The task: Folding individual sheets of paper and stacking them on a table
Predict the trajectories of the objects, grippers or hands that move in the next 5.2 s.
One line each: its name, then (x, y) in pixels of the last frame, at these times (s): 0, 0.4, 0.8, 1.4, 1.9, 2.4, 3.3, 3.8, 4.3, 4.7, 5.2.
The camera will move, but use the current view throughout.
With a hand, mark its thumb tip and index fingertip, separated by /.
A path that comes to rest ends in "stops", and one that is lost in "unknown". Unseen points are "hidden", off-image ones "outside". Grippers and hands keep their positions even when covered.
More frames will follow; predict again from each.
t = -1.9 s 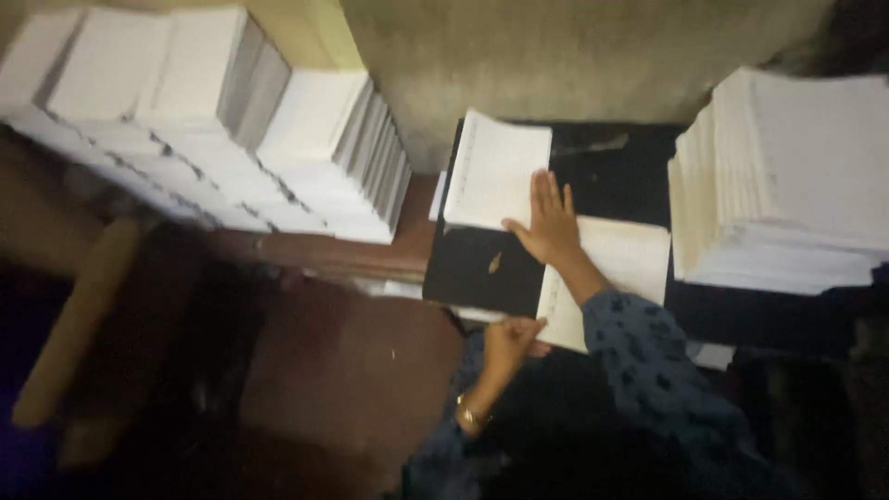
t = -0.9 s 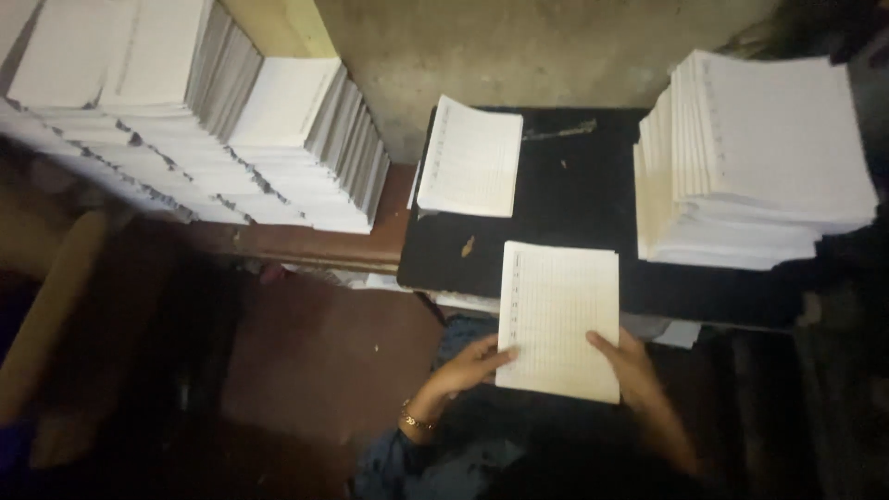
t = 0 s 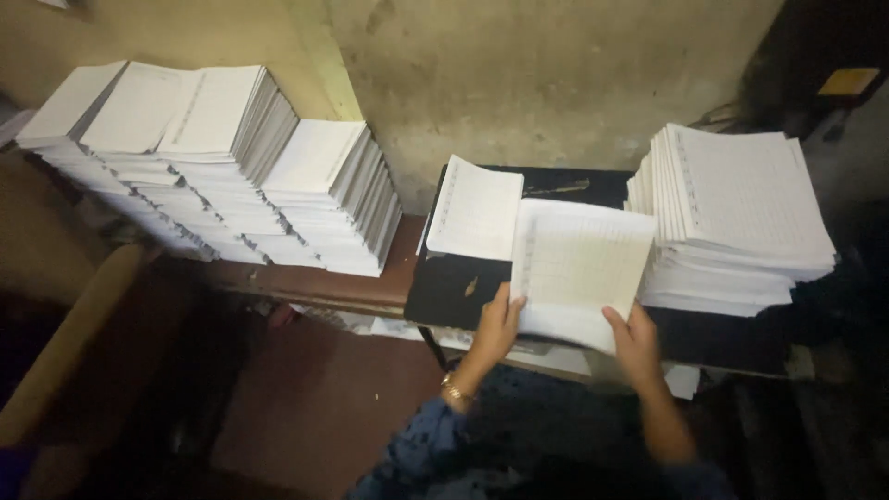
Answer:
folded bundle of printed sheets: (579, 271) (579, 336) (575, 337) (583, 326) (589, 327) (579, 325) (579, 343) (559, 360) (578, 285) (550, 272) (501, 201)
left hand: (521, 299)/(522, 289) (530, 351)/(530, 355) (529, 360)/(526, 362) (532, 345)/(532, 361) (533, 343)/(534, 358) (530, 373)/(531, 391) (542, 354)/(542, 353) (510, 372)/(516, 356) (519, 311)/(518, 290) (493, 295)/(492, 281) (422, 316)/(437, 306)
right hand: (606, 306)/(610, 300) (617, 356)/(624, 361) (496, 260)/(517, 227) (486, 267)/(512, 227) (484, 277)/(509, 238) (479, 277)/(509, 237) (640, 337)/(647, 336) (595, 385)/(598, 367) (603, 311)/(614, 307) (580, 302)/(602, 286) (525, 221)/(538, 210)

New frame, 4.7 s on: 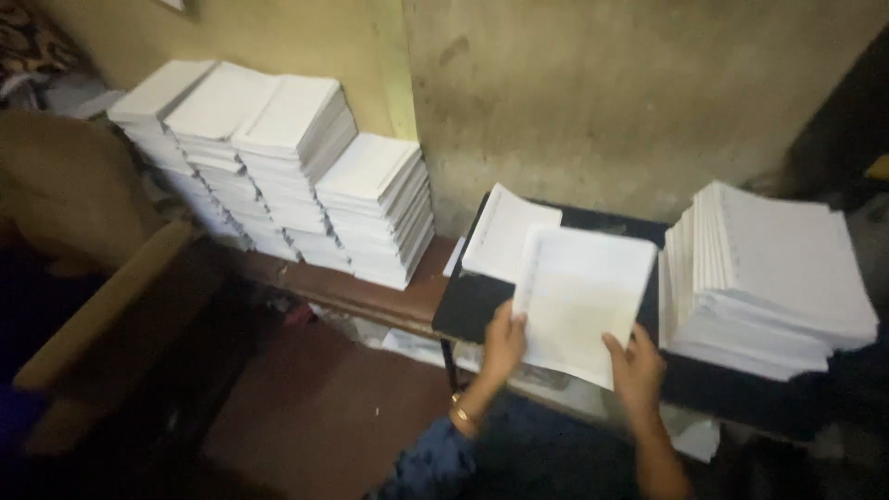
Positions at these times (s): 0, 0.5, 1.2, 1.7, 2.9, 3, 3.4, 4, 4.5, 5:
folded bundle of printed sheets: (581, 303) (537, 232) (518, 236) (527, 228) (513, 239) (512, 237) (520, 237) (519, 239) (516, 224) (586, 300)
left hand: (522, 315)/(523, 303) (450, 325)/(465, 319) (433, 337)/(447, 335) (473, 272)/(458, 244) (456, 280)/(446, 246) (456, 277)/(445, 245) (472, 253)/(464, 233) (498, 211)/(484, 222) (483, 234)/(468, 218) (536, 310)/(528, 278)
right hand: (607, 336)/(629, 326) (559, 253)/(572, 246) (539, 253)/(543, 245) (546, 248)/(560, 242) (538, 255)/(554, 245) (538, 256)/(553, 247) (540, 258)/(558, 252) (540, 257)/(556, 246) (539, 254)/(571, 230) (594, 339)/(614, 329)

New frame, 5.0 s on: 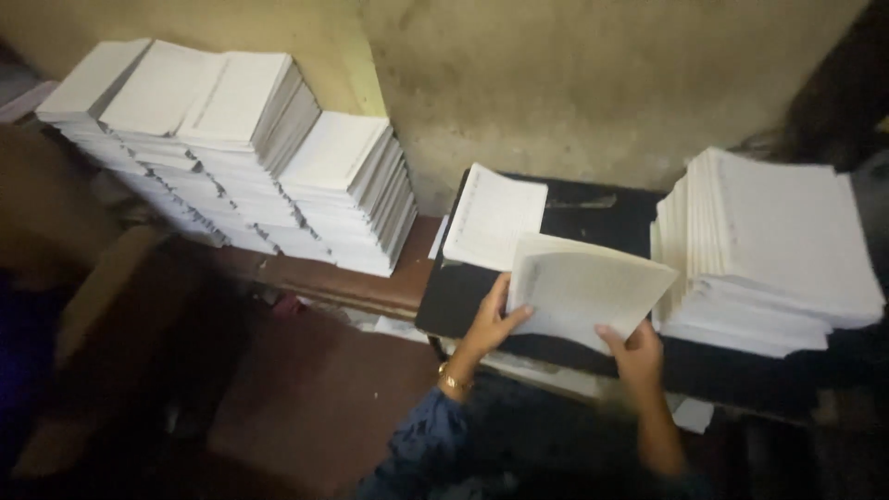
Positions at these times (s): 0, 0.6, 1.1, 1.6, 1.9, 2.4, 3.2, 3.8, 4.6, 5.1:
folded bundle of printed sheets: (586, 289) (583, 302) (582, 281) (584, 277) (586, 290) (560, 326) (560, 263) (506, 218) (502, 214) (502, 211)
left hand: (534, 307)/(523, 270) (533, 308)/(525, 294) (531, 307)/(527, 301) (558, 331)/(554, 302) (584, 370)/(572, 335) (523, 332)/(518, 317) (516, 280)/(503, 264) (473, 220)/(462, 208) (465, 226)/(452, 206) (469, 227)/(452, 206)
right hand: (597, 327)/(617, 315) (611, 320)/(613, 320) (603, 310)/(643, 292) (558, 313)/(578, 308) (617, 314)/(621, 301) (613, 326)/(615, 303) (595, 293)/(606, 280) (535, 227)/(546, 225) stops

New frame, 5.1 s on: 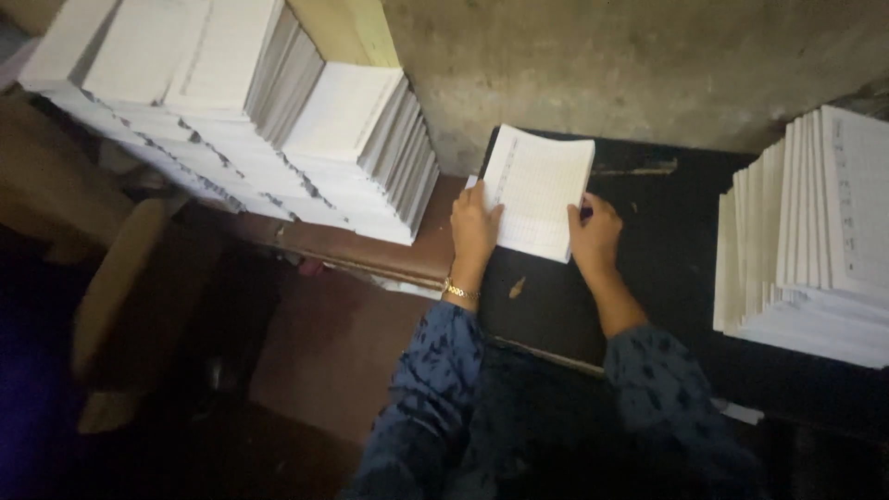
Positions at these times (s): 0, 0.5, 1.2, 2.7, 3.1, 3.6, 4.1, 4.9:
folded bundle of printed sheets: (538, 192) (537, 196) (536, 204) (533, 217) stops
booklet of nested printed sheets: (858, 201) (858, 201) (858, 201) (620, 348) (617, 339) (619, 337) (622, 341) (601, 340)
left hand: (499, 210)/(478, 185) (501, 207)/(476, 185) (489, 194)/(468, 187) (575, 381)/(576, 354) (604, 441)/(610, 389) (596, 407)/(597, 400) (580, 416)/(597, 397) (516, 355)/(526, 347)
right hand: (572, 210)/(586, 199) (574, 207)/(586, 198) (599, 239)/(609, 218) (701, 424)/(679, 433) (661, 417)/(661, 393) (668, 415)/(662, 395) (651, 422)/(657, 398) (649, 418)/(657, 397)

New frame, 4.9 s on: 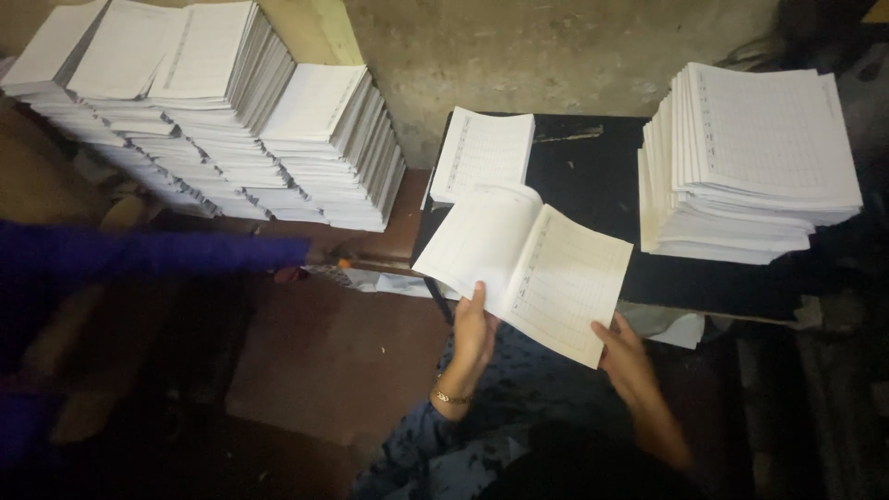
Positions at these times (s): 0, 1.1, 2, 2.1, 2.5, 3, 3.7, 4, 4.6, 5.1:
booklet of nested printed sheets: (556, 278) (571, 291) (671, 326) (735, 329) (602, 260) (568, 270) (572, 269) (572, 266) (558, 272) (546, 268)
single folded printed sheet: hidden hidden (517, 242) (552, 264) (521, 241) (591, 191) (591, 191) (591, 191) (591, 191) hidden
left hand: (479, 278)/(488, 276) (509, 295)/(514, 306) (484, 277)/(493, 263) (500, 297)/(514, 263) (528, 314)/(530, 270) (556, 338)/(559, 294) (513, 290)/(505, 283) (524, 293)/(508, 279) (484, 269)/(484, 255) (461, 261)/(464, 245)
right hand: (595, 323)/(603, 311) (601, 329)/(601, 316) (711, 374)/(724, 343) (775, 391)/(807, 353) (642, 295)/(663, 265) (609, 294)/(620, 272) (590, 303)/(620, 278) (589, 303)/(616, 278) (584, 312)/(601, 285) (578, 312)/(577, 288)

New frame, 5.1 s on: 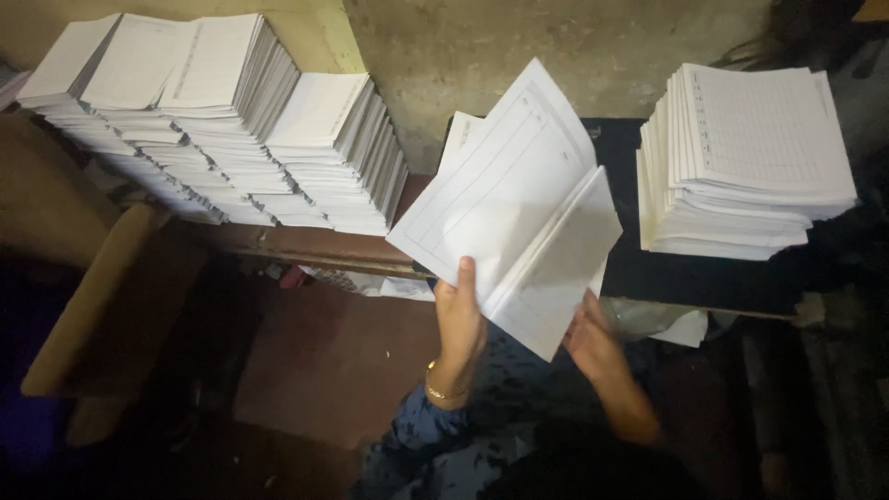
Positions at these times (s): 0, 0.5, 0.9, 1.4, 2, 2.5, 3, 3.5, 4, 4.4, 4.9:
booklet of nested printed sheets: (549, 264) (610, 290) (728, 313) (576, 270) (563, 258) (564, 247) (563, 263) (567, 253) (563, 254) (552, 259) (548, 255)
single folded printed sheet: (493, 187) (484, 201) (556, 248) hidden hidden hidden hidden hidden hidden hidden hidden
left hand: (464, 256)/(467, 241) (414, 265)/(422, 256) (508, 278)/(520, 244) (535, 302)/(541, 273) (541, 319)/(557, 293) (529, 283)/(531, 273) (530, 281)/(521, 275) (536, 282)/(521, 260) (511, 284)/(526, 251) (464, 256)/(466, 248) (486, 260)/(475, 248)
right hand: (581, 309)/(579, 286) (605, 316)/(610, 298) (733, 364)/(759, 334) (610, 288)/(609, 274) (602, 265)/(587, 260) (622, 250)/(594, 254) (607, 263)/(591, 258) (611, 259)/(589, 259) (581, 279)/(593, 260) (591, 287)/(607, 265) (579, 287)/(598, 277)

